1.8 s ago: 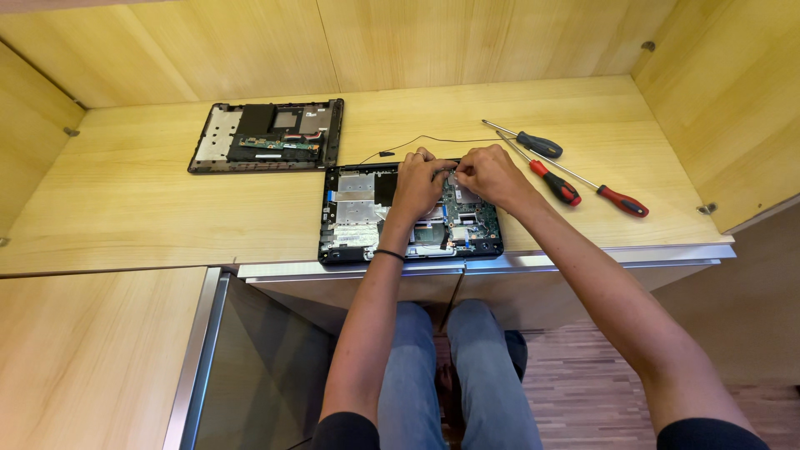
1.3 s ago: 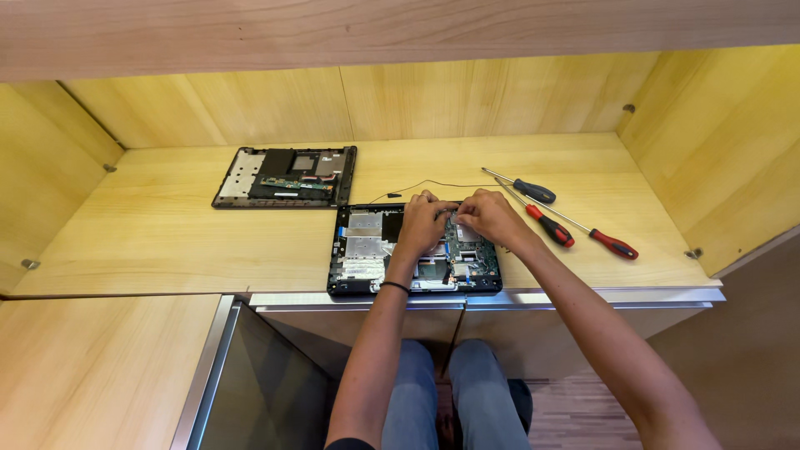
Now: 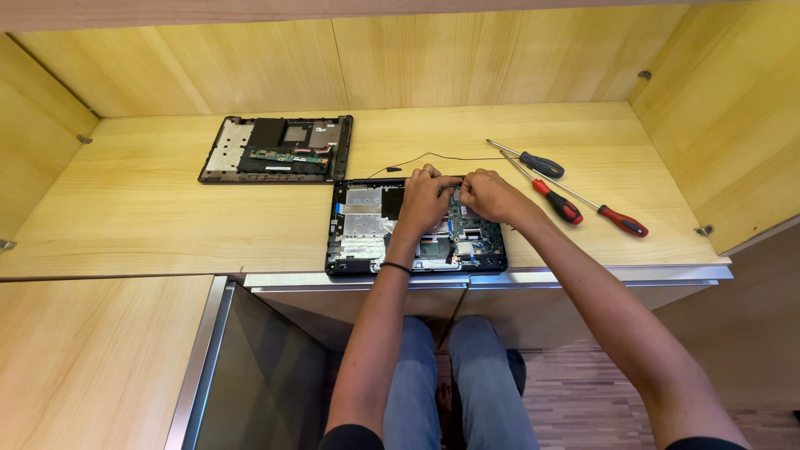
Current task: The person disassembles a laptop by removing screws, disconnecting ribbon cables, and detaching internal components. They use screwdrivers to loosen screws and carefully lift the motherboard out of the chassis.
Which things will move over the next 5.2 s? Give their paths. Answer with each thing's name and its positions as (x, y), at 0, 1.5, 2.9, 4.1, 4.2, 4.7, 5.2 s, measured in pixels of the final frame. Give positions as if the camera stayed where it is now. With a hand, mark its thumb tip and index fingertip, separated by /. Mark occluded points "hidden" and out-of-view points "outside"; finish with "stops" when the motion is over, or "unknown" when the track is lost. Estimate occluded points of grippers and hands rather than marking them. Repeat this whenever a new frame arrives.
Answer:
right hand: (459, 196)/(466, 197) (466, 198)/(466, 193) (466, 189)/(468, 192) (481, 178)/(478, 176) (481, 178)/(478, 175) (474, 193)/(472, 188) (470, 194)/(469, 190)

